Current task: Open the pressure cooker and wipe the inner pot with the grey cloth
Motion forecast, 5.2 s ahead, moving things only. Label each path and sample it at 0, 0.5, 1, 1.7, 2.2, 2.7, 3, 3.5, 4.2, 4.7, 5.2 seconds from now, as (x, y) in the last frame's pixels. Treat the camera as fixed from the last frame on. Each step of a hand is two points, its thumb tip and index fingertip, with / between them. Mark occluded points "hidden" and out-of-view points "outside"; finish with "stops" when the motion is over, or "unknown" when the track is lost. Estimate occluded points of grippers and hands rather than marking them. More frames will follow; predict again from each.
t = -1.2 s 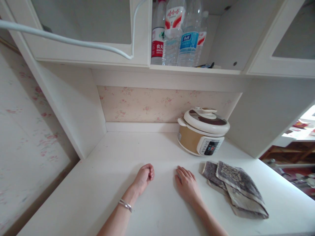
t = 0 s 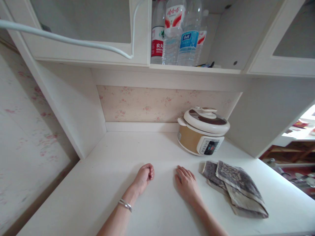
left hand: (151, 175)/(152, 172) (152, 175)/(152, 172) (152, 175)/(152, 172) (151, 175)/(152, 172) (152, 175)/(152, 172) (151, 175)/(152, 172) (151, 175)/(152, 172) (153, 177)/(154, 175) (158, 173)/(160, 169) (177, 127)/(177, 131) (178, 118)/(179, 122)
right hand: (178, 175)/(176, 170) (178, 175)/(175, 169) (178, 175)/(175, 169) (178, 175)/(176, 170) (178, 175)/(175, 170) (178, 175)/(175, 169) (178, 175)/(176, 169) (179, 177)/(176, 170) (236, 133)/(234, 133) unknown

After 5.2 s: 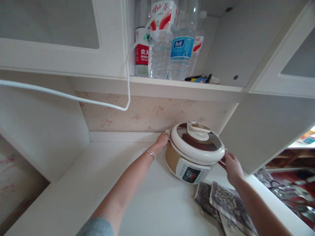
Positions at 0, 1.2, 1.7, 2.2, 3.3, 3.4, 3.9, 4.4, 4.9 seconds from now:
gold and white pressure cooker: (191, 159) hidden (108, 154) stops
white and brown cooker lid: (197, 140) hidden (106, 134) stops
grey patterned cloth: (226, 209) (226, 209) (226, 209) (223, 207) (82, 224) (88, 215) (87, 211) (69, 227) (74, 223)

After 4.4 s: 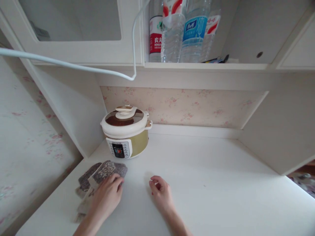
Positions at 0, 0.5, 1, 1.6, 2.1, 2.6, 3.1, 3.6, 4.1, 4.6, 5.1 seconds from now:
left hand: (120, 185)/(125, 183) (153, 176)/(155, 179) stops
right hand: (151, 181)/(150, 181) (160, 172)/(159, 172) (158, 179)/(152, 182) stops

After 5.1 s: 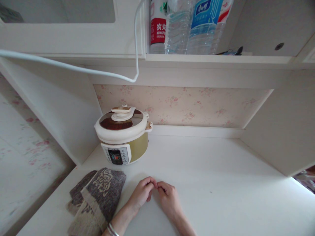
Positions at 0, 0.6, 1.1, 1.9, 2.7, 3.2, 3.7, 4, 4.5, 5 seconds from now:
left hand: (153, 186)/(156, 187) (153, 186)/(156, 187) (153, 186)/(156, 187) (153, 185)/(156, 187) (153, 186)/(156, 187) (153, 186)/(156, 187) (153, 187)/(157, 188) (146, 188)/(149, 187) (90, 145)/(92, 141) (98, 129)/(100, 126)
right hand: (160, 187)/(153, 190) (160, 187)/(153, 190) (160, 187)/(153, 189) (160, 187)/(153, 190) (160, 187)/(153, 190) (160, 187)/(153, 189) (161, 182)/(158, 181) (159, 161)/(160, 157) (148, 122)/(149, 124) (148, 126)/(150, 127)

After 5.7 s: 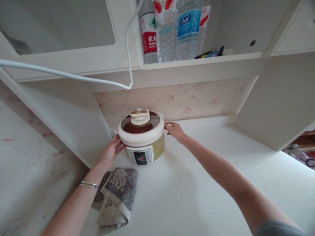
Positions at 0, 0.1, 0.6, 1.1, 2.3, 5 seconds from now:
gold and white pressure cooker: (143, 143) (146, 143) (168, 141) (171, 139) stops
white and brown cooker lid: (141, 125) (144, 126) (167, 122) (171, 120) (171, 120) (171, 117)
grey patterned cloth: (116, 196) (116, 196) (116, 196) (116, 196) (197, 179) (210, 177)
left hand: (120, 140)/(121, 134) (123, 139)/(124, 133) (148, 140)/(145, 133) (151, 146)/(151, 140) (193, 203)/(197, 199) unknown
right hand: (165, 125)/(165, 125) (169, 127)/(169, 125) (190, 120)/(187, 123) (201, 122)/(197, 123) (206, 186)/(201, 181) (160, 107)/(162, 106)

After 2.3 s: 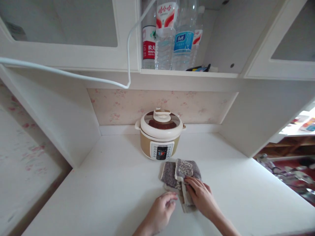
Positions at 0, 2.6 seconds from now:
grey patterned cloth: (181, 180) (193, 178)
right hand: (188, 186)/(184, 181) (153, 109)/(155, 109)

